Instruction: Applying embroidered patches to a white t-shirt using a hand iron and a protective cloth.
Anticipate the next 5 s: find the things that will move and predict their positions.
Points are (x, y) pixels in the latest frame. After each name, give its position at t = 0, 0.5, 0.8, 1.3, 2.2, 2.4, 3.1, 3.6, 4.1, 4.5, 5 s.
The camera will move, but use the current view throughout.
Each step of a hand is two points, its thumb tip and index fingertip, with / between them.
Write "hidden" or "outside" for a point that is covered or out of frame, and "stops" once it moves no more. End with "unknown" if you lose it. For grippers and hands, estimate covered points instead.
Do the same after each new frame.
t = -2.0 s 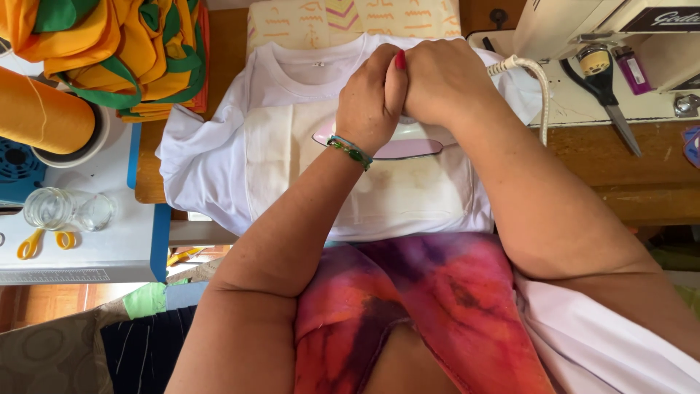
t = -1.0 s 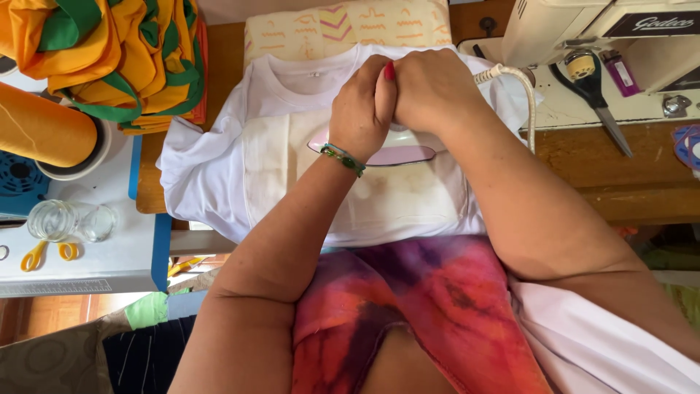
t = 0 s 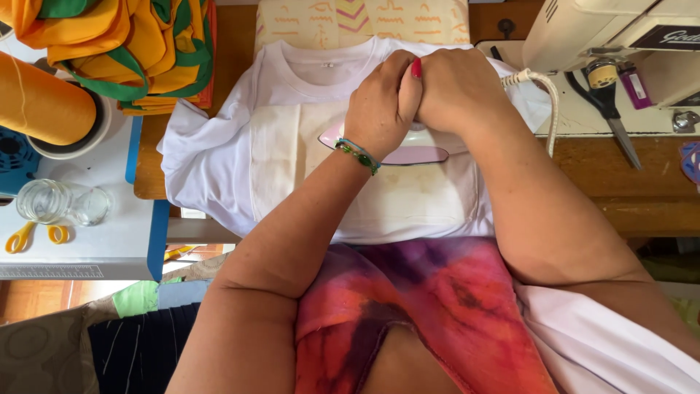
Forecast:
pink and white iron: (409, 140) (409, 143) (410, 160) (411, 159) (410, 156) (409, 151) stops
left hand: (416, 69)/(416, 76) (415, 71)/(415, 79) (417, 96)/(417, 93) (417, 94)/(418, 93) (417, 89)/(417, 92) (416, 82)/(416, 86) (414, 75)/(415, 83) (417, 82)/(418, 86) (415, 86)/(416, 90) (413, 77)/(413, 87) (414, 77)/(411, 90)
right hand: (421, 97)/(430, 104) (424, 101)/(432, 109) (416, 116)/(426, 124) (411, 115)/(427, 127) (420, 111)/(428, 121) (422, 106)/(428, 116) (417, 101)/(425, 109) (420, 106)/(429, 118) (417, 108)/(425, 119) stops

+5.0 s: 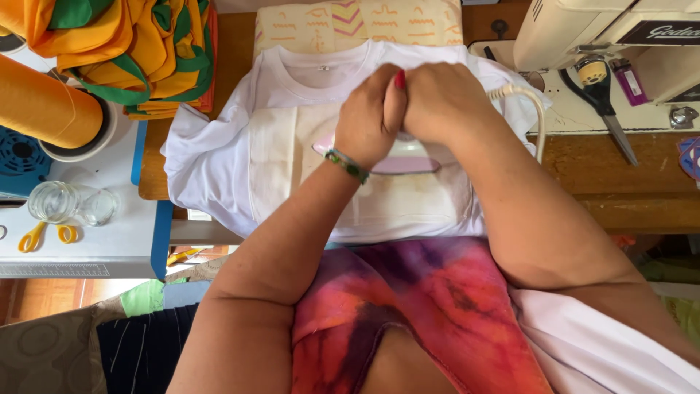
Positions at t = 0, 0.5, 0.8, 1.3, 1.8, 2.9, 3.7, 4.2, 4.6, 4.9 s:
pink and white iron: (399, 149) (402, 152) (400, 144) (401, 145) (610, 135) (625, 144) stops
cream pressing cloth: (364, 186) (364, 186) (364, 186) (364, 186) (364, 186) (364, 186) (364, 186) (364, 186) (364, 186) (358, 163)
bunched plain white garment: (593, 346) (593, 346) (593, 346) (593, 346) (593, 346) outside (563, 326) (592, 346) (537, 301) (537, 301)
left hand: (401, 80)/(401, 92) (403, 84)/(406, 90) (399, 74)/(401, 84) (402, 73)/(404, 83) (319, 123)/(315, 110) outside (509, 303)/(547, 310) (550, 320)/(587, 313) (354, 135)/(353, 119) (295, 116)/(295, 100)
right hand: (411, 108)/(413, 116) (411, 109)/(417, 122) (413, 104)/(418, 111) (410, 99)/(417, 106) (676, 151)/(654, 133) (638, 205)/(659, 181) unknown

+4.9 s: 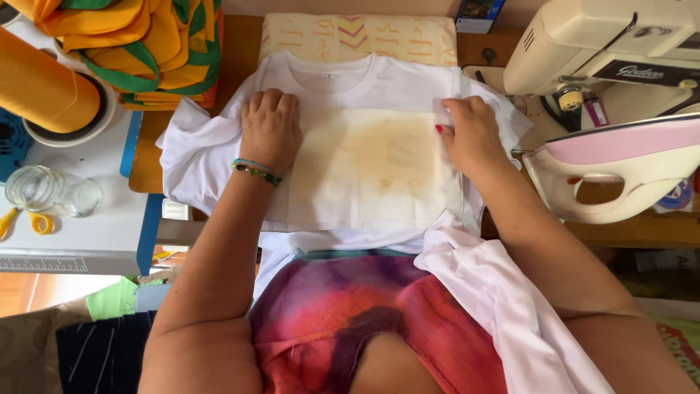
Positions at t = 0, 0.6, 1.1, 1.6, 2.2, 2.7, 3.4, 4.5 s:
cream pressing cloth: (361, 167) (371, 212) (363, 215) (357, 218) (350, 213) (347, 209) (349, 265) outside
left hand: (292, 121)/(294, 106) (278, 188)/(284, 198) (275, 203)/(285, 214) (288, 206)/(289, 210) (290, 202)/(289, 208) (288, 201)/(286, 207) (314, 315)/(324, 312) (433, 315)/(444, 299)
right hand: (444, 130)/(447, 106) (451, 249)/(446, 245) (453, 243)/(451, 238) (432, 145)/(431, 138) (396, 127)/(390, 126) (396, 126)/(391, 124) (412, 284)/(396, 266) outside/(682, 388)

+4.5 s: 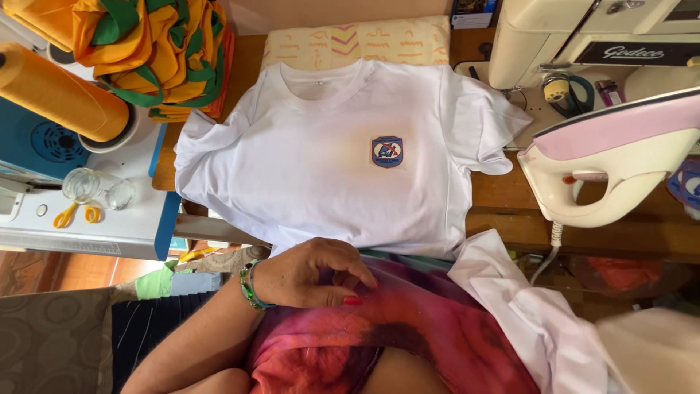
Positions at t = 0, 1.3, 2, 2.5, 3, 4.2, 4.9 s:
cream pressing cloth: (654, 352) (362, 167) (358, 163) (340, 180) (320, 184) (311, 177) (314, 204)
left hand: (357, 300)/(375, 288) (351, 139)/(393, 115) (291, 114)/(301, 97) (338, 164)/(354, 130) (344, 184)/(339, 183) (378, 215)/(384, 208) (234, 277)/(247, 263)
right hand: outside (449, 200)/(438, 102) (443, 122)/(447, 108) (399, 158)/(400, 159) (400, 210)/(399, 201) (387, 206)/(377, 193) (433, 204)/(431, 187)

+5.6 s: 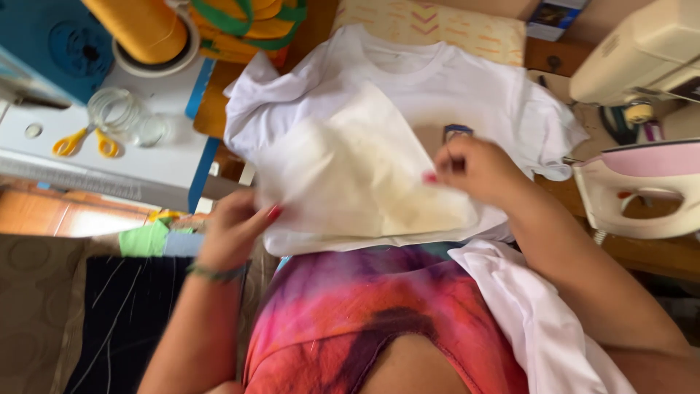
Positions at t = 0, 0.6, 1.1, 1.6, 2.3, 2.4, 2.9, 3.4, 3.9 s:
cream pressing cloth: (361, 175) (522, 328) (611, 287) outside stops
left hand: (278, 210)/(269, 216) (312, 265)/(318, 265) (347, 231)/(353, 229) (391, 213)/(400, 202) (385, 214)/(393, 205) stops
right hand: (438, 181)/(442, 172) (696, 328)/(662, 310) unknown

